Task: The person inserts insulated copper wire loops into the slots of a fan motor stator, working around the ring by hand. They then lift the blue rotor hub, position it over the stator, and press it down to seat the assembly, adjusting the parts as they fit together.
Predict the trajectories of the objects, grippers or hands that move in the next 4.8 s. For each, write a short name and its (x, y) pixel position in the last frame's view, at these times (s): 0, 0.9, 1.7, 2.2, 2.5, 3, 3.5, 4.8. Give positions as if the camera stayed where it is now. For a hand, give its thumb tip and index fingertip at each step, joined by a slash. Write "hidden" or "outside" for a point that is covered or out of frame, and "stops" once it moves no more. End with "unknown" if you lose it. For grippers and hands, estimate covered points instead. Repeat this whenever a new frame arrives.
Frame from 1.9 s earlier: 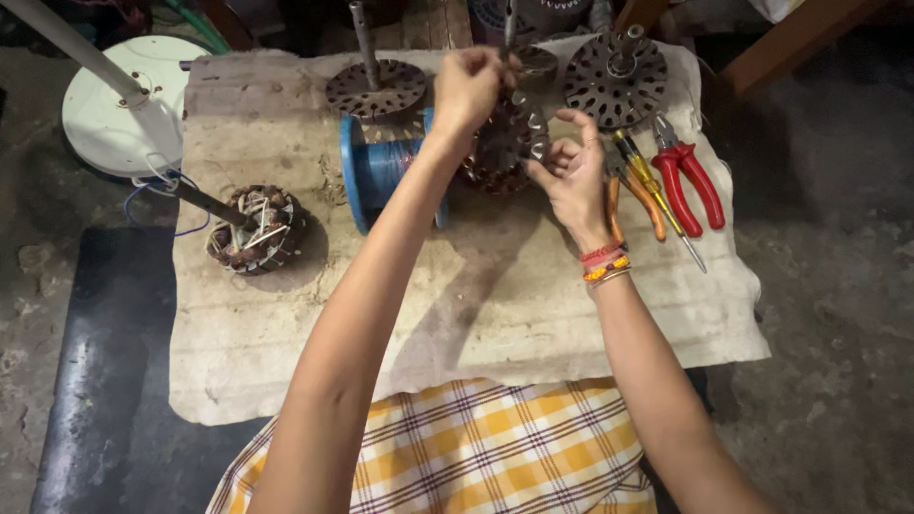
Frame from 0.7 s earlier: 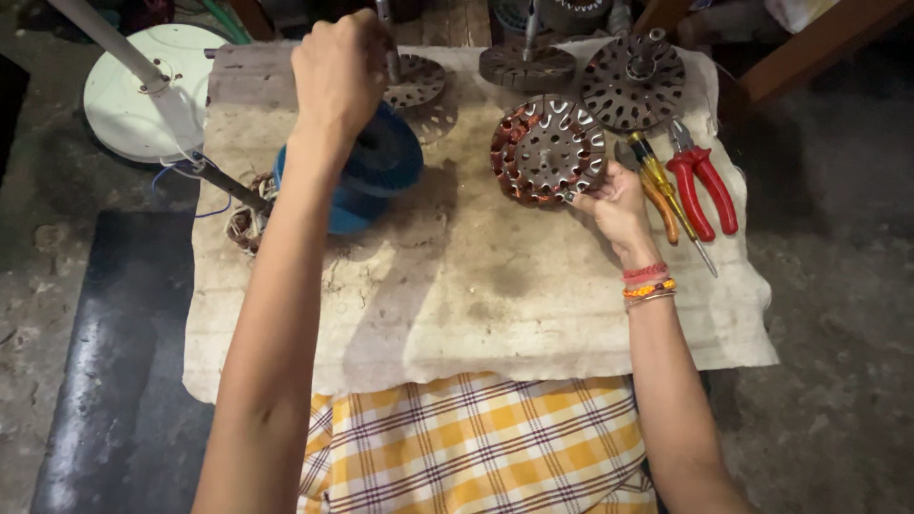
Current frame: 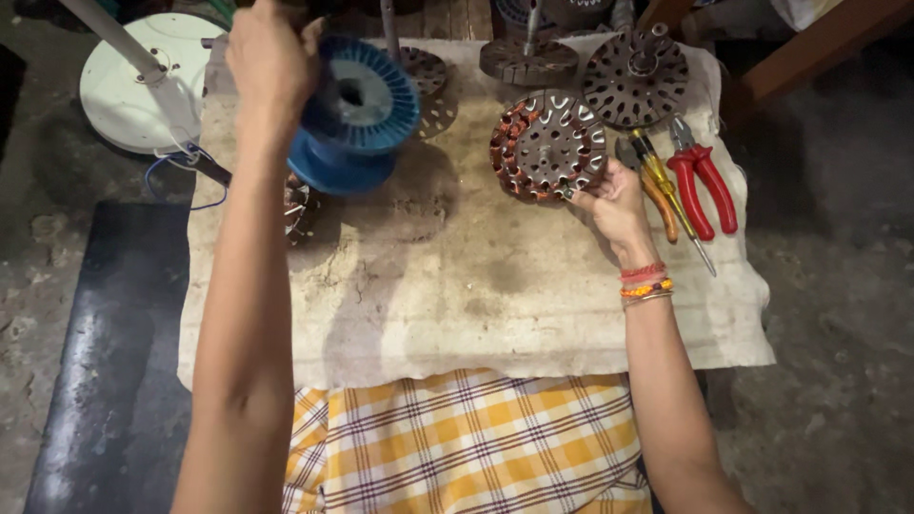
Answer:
blue plastic wire spool: (353, 114) (321, 104) stops
slotted stator with copper coils: (550, 146) (548, 151) (525, 155) (522, 159) (512, 163) stops
thin copper wire strand: (426, 83) hidden (516, 99) (485, 108) (474, 108) (484, 110) (509, 84) (507, 110)
left hand: (319, 13)/outside (472, 149)/(463, 115) (503, 139)/(510, 101) (506, 138)/(504, 110) (496, 141)/(488, 110) (486, 148)/(484, 118) stops
right hand: (570, 193)/(573, 165) (568, 195)/(576, 164) (531, 98)/(517, 86) (495, 103)/(493, 93) (484, 99)/(480, 87) (497, 103)/(493, 95) (522, 66)/(516, 73) (523, 108)/(510, 96)

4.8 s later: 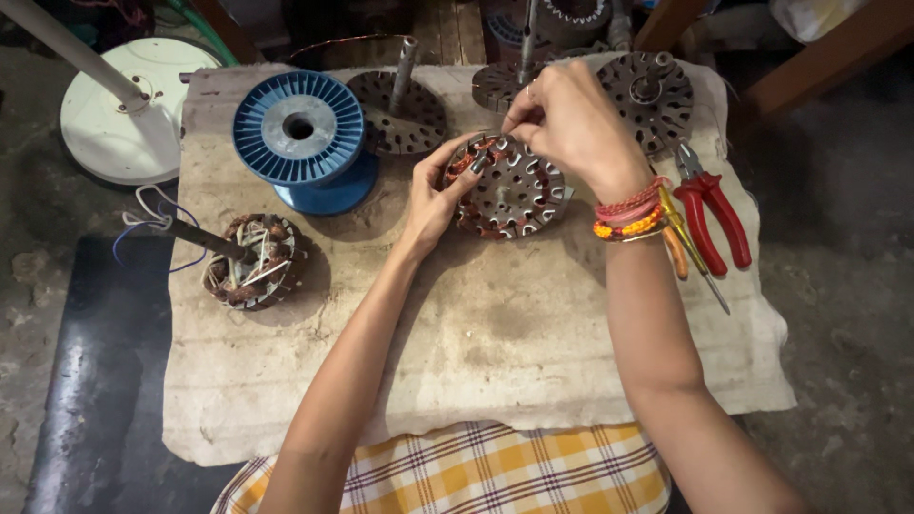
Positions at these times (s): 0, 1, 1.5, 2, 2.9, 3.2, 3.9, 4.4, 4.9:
thin copper wire strand: (503, 131) (498, 110) (484, 100) (480, 142) (479, 106) (477, 133) (507, 110) (503, 96) (496, 98)
right hand: (519, 129)/(505, 117) (515, 97)/(508, 90) (482, 88)/(479, 81) (498, 146)/(489, 133) (486, 84)/(478, 80) (490, 123)/(484, 114) (524, 104)/(526, 106) (514, 78)/(515, 86) (485, 77)/(484, 70)

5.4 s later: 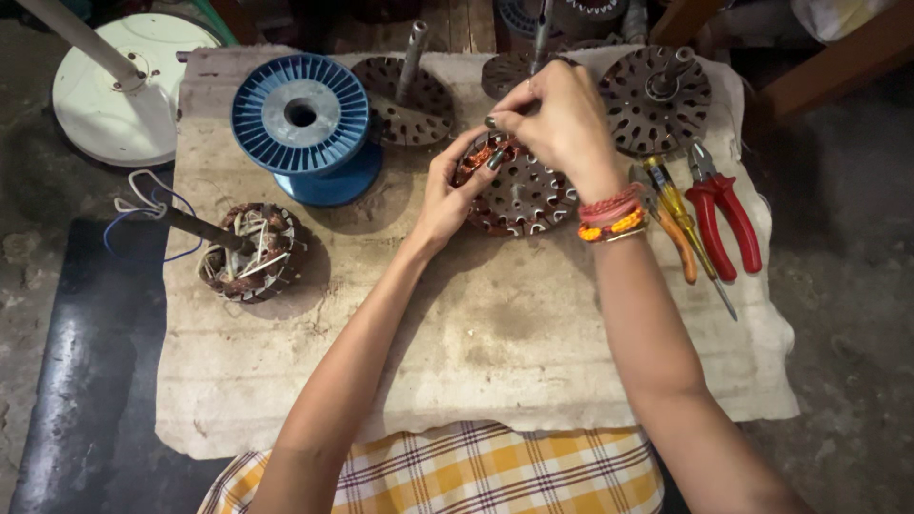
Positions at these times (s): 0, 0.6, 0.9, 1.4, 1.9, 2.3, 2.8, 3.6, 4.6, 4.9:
thin copper wire strand: (490, 124) (481, 117) (507, 96) (509, 82) (509, 101) (495, 121) (463, 131) (518, 76) (518, 96) (474, 107)
right hand: (501, 118)/(501, 110) (489, 108)/(485, 109) (514, 76)/(507, 81) (520, 43)/(511, 41) (517, 81)/(552, 22) (501, 112)/(503, 103) (474, 118)/(464, 110) (526, 40)/(519, 37) (523, 93)/(525, 89) (479, 96)/(478, 94)

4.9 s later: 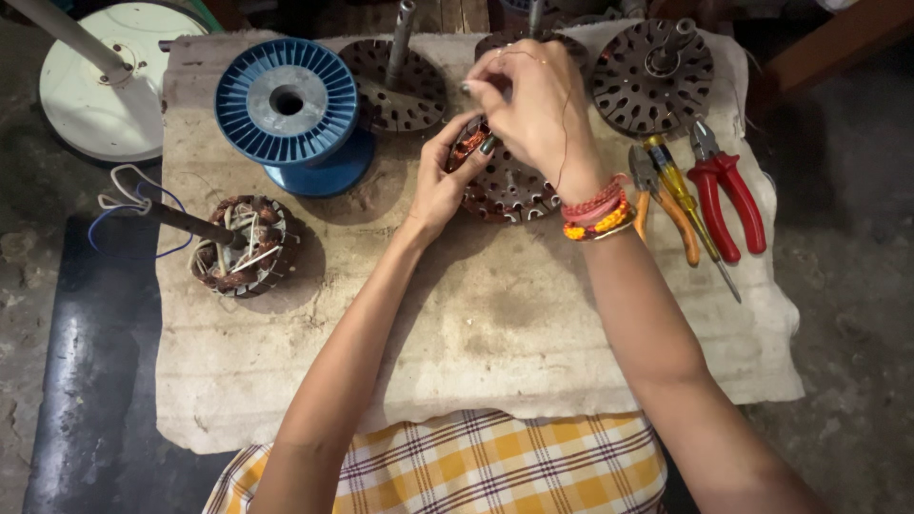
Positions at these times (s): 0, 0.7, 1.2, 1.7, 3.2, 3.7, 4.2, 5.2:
thin copper wire strand: (468, 90) (535, 57) (521, 72) (519, 96) (518, 97) (513, 105) (496, 82) (532, 52)
right hand: (473, 78)/(473, 77) outside/(543, 17) (510, 37)/outside (529, 86)/(528, 75) (533, 97)/(526, 79) (529, 111)/(517, 95) (512, 75)/(495, 63) (560, 37)/(554, 25)

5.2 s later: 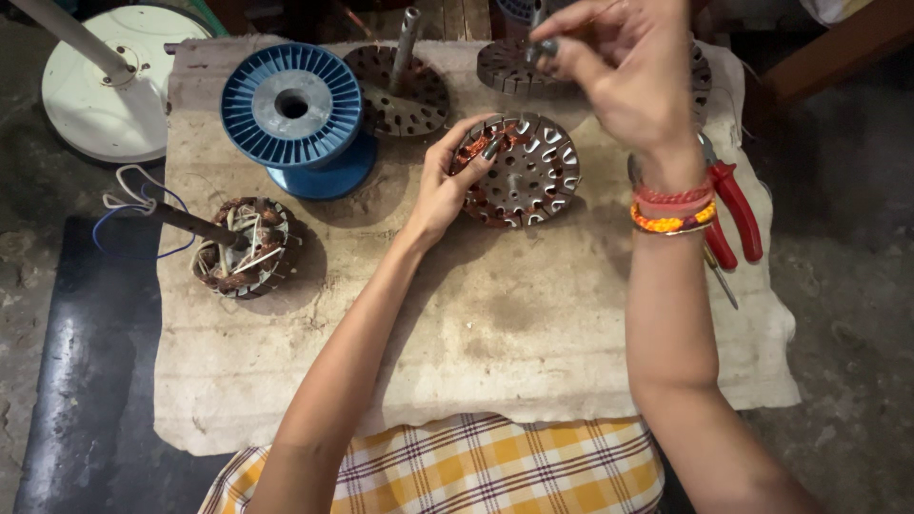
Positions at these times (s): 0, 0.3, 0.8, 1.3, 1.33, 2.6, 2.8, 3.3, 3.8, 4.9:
thin copper wire strand: (533, 60) (561, 50) (516, 105) (503, 89) (499, 88) (532, 57) (544, 60) (532, 99) (486, 88) (554, 62)
right hand: (561, 46)/(555, 34) outside (531, 118)/(516, 98) (513, 83)/(506, 80) (511, 82)/(501, 78) (546, 22)/(529, 25) (570, 12)/(553, 11) (549, 93)/(537, 89) (499, 74)/(490, 67) (597, 5)/(585, 17)

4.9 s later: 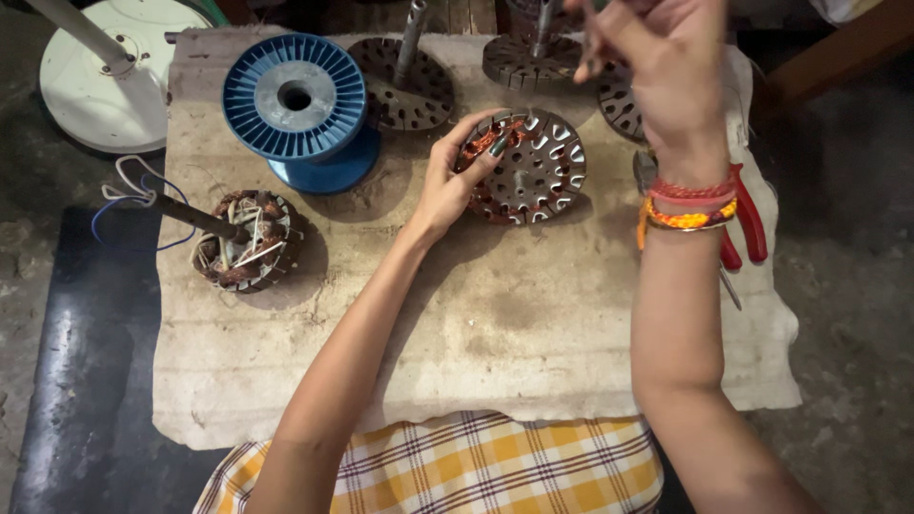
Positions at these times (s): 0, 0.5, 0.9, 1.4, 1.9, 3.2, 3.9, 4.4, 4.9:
thin copper wire strand: (560, 57) (599, 75) (601, 98) (566, 85) (530, 110) (548, 95) (520, 98) (537, 100) (617, 72)
right hand: outside/(593, 11) outside (691, 98)/(681, 103) (646, 68)/(695, 9) (507, 151)/(494, 102) (558, 88)/(555, 76) (537, 89)/(527, 91) (552, 100)/(542, 100) (676, 50)/(663, 53)

